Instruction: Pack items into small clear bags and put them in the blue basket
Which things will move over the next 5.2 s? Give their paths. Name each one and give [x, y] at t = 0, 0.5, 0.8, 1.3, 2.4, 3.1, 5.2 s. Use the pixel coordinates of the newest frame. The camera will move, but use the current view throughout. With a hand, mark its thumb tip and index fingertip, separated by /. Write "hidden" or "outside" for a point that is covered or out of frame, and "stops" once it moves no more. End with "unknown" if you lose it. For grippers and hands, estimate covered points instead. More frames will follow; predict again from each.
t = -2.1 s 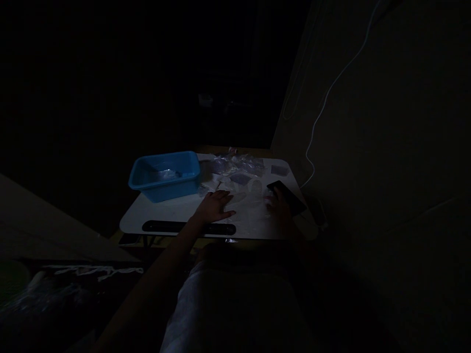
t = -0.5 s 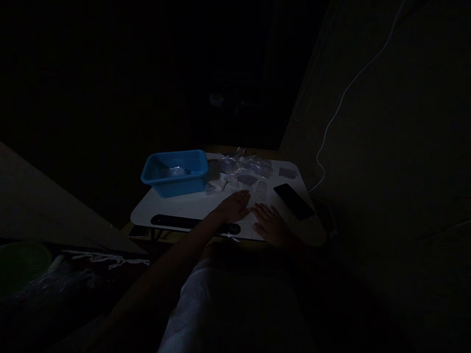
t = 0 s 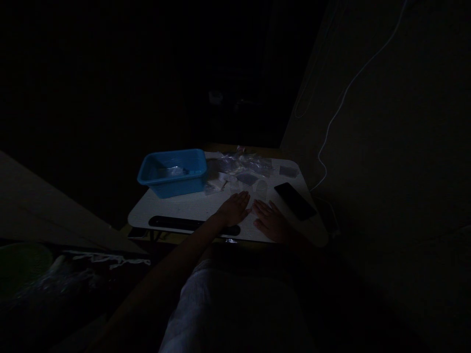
left hand: [250, 210]/[250, 198] [248, 206]/[250, 194] [248, 207]/[250, 197] [236, 248]/[246, 228] [237, 234]/[244, 209] [235, 222]/[244, 213] [224, 221]/[223, 201]
right hand: [255, 221]/[251, 207] [252, 223]/[248, 208] [252, 224]/[247, 208] [272, 252]/[266, 221] [268, 234]/[258, 224] [268, 228]/[258, 226] [269, 222]/[269, 207]

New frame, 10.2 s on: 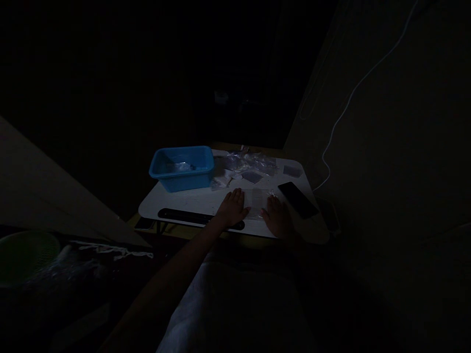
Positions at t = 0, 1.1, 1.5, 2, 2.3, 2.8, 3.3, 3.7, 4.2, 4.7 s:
left hand: [248, 208]/[243, 193] [248, 207]/[242, 193] [248, 208]/[242, 193] [248, 209]/[241, 192] [245, 203]/[241, 192] [241, 199]/[234, 190] [245, 205]/[245, 193] stops
right hand: [262, 210]/[267, 199] [256, 204]/[258, 194] [261, 206]/[266, 195] stops

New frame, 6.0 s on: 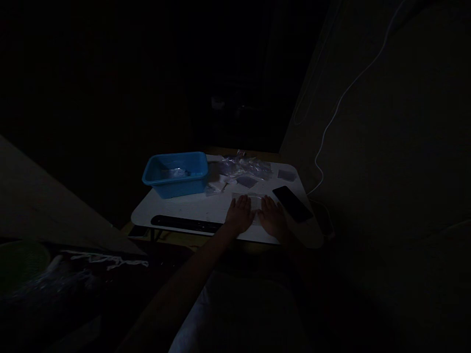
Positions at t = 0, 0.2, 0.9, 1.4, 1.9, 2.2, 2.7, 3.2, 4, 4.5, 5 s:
right hand: [260, 211]/[261, 199] [259, 210]/[261, 198] [245, 211]/[245, 200] [251, 210]/[255, 198] [251, 210]/[255, 198] [251, 209]/[255, 198] [252, 210]/[255, 199] [253, 210]/[255, 199] [266, 208]/[267, 197] [259, 211]/[262, 199] [259, 211]/[262, 199]

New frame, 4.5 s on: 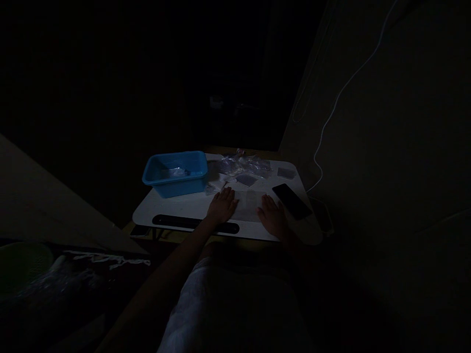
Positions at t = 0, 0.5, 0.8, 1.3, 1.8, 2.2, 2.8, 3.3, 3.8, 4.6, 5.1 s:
left hand: [236, 201]/[234, 193] [236, 202]/[235, 193] [233, 200]/[235, 192] [234, 203]/[233, 194] [235, 205]/[234, 195] [237, 204]/[235, 194] [235, 205]/[234, 195] [244, 217]/[248, 210] [248, 212]/[252, 210] [243, 192]/[244, 195] [239, 202]/[240, 199]
right hand: [258, 209]/[261, 198] [258, 209]/[261, 197] [259, 209]/[261, 198] [259, 209]/[261, 197] [277, 208]/[277, 193] [275, 208]/[272, 195] [269, 211]/[264, 210] [268, 211]/[262, 211] [269, 212]/[260, 211] [272, 191]/[266, 191] [258, 204]/[257, 205]

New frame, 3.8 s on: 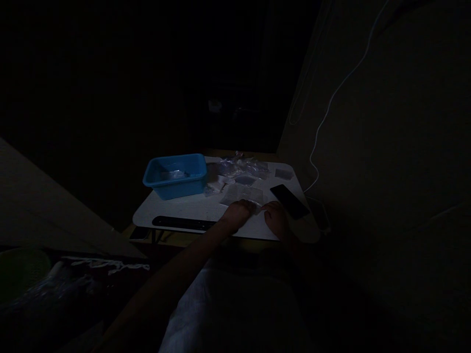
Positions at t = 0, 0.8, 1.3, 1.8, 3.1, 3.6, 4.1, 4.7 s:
small clear plastic bag: [244, 199] [252, 203] [249, 209] [247, 212] [247, 211] [249, 209] stops
left hand: [247, 212]/[251, 211] [242, 193]/[243, 196] [238, 202]/[239, 200] [235, 200]/[239, 199] [230, 204]/[237, 197] [231, 209]/[237, 202] [229, 206]/[232, 203] [230, 209]/[232, 201]
right hand: [267, 213]/[259, 211] [270, 191]/[265, 192] [257, 205]/[256, 205] unknown

